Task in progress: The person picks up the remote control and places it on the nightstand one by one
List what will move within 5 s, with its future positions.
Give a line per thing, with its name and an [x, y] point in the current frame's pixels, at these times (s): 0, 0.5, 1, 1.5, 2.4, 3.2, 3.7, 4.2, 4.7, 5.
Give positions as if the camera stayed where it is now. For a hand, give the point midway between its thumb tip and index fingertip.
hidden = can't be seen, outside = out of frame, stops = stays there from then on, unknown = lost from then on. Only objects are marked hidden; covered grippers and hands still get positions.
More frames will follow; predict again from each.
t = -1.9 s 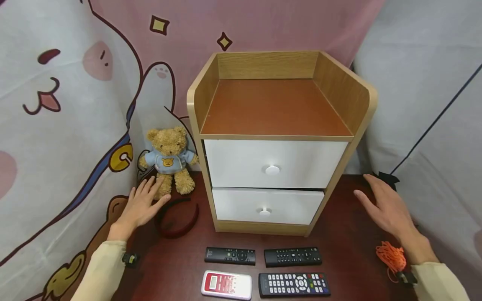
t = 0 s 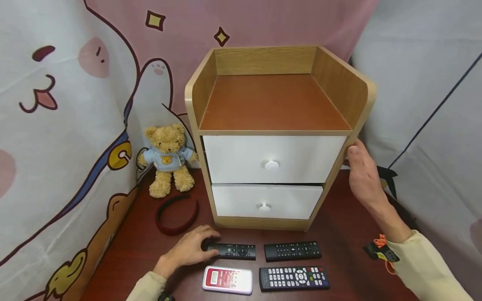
short black remote with green button: [230, 252] [230, 251] [233, 251] [235, 243] [240, 182] [242, 106] [238, 101] [241, 97] [230, 105] [230, 105]
left hand: [225, 246] [228, 252] [235, 253] [235, 247] [237, 189] [241, 117] [238, 111] [240, 108] [252, 99] [271, 110]

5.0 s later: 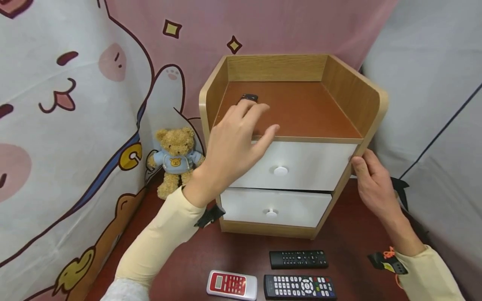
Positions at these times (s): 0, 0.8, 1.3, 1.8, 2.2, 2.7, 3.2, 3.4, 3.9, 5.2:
long black remote with dark buttons: [298, 259] [298, 259] [298, 259] [299, 260] [300, 262] [298, 261] [294, 261] [293, 260] [289, 259] [269, 147]
left hand: [279, 119] [306, 259] [293, 256] [289, 262] [288, 259] [288, 260] [282, 261] [282, 259] [279, 255] [252, 166]

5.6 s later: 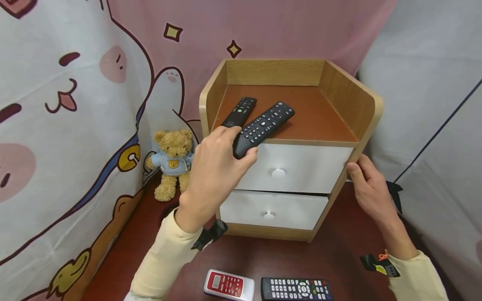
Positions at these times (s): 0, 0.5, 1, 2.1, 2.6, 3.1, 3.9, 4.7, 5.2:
long black remote with dark buttons: [263, 128] [265, 123] [266, 117] stops
white and red remote: [229, 285] [229, 285] [229, 285] [229, 285] [229, 285] [229, 285] [233, 284] [236, 283] [252, 258]
left hand: [254, 140] [258, 134] [272, 127] [267, 144] [273, 222] [254, 274] [234, 286] [235, 290] [249, 267]

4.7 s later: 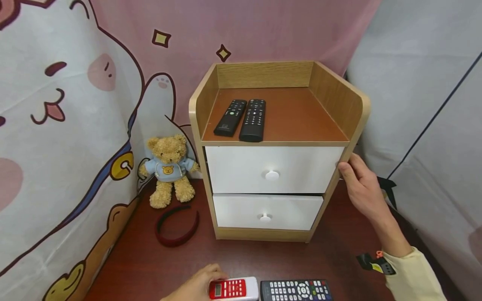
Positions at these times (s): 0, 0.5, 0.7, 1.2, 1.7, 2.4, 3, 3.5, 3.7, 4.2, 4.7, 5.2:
white and red remote: [233, 289] [246, 264] [250, 248] [270, 182] [300, 128] [294, 114] [299, 113] [292, 115] stops
left hand: [235, 295] [247, 272] [250, 255] [269, 196] [293, 140] [293, 123] [298, 122] [311, 115] [333, 115] [329, 221] [295, 266] [280, 285]

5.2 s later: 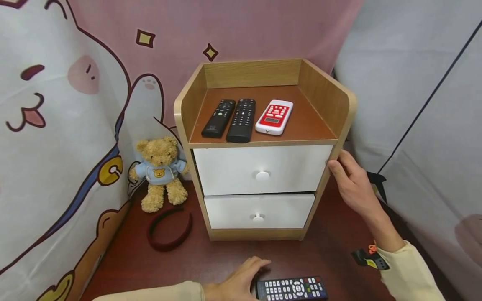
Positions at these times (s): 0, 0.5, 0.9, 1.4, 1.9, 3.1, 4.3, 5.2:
large dark remote with white buttons: [292, 289] [291, 289] [292, 289] [290, 288] [289, 263] [291, 126] [305, 107] [303, 111]
left hand: [275, 285] [278, 294] [280, 293] [279, 293] [275, 268] [281, 144] [318, 130] [332, 133]

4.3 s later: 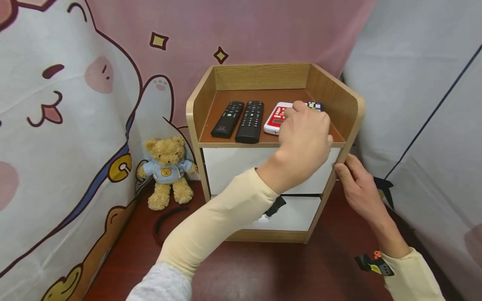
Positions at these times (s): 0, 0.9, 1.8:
left hand: [326, 132] [340, 135] [310, 221]

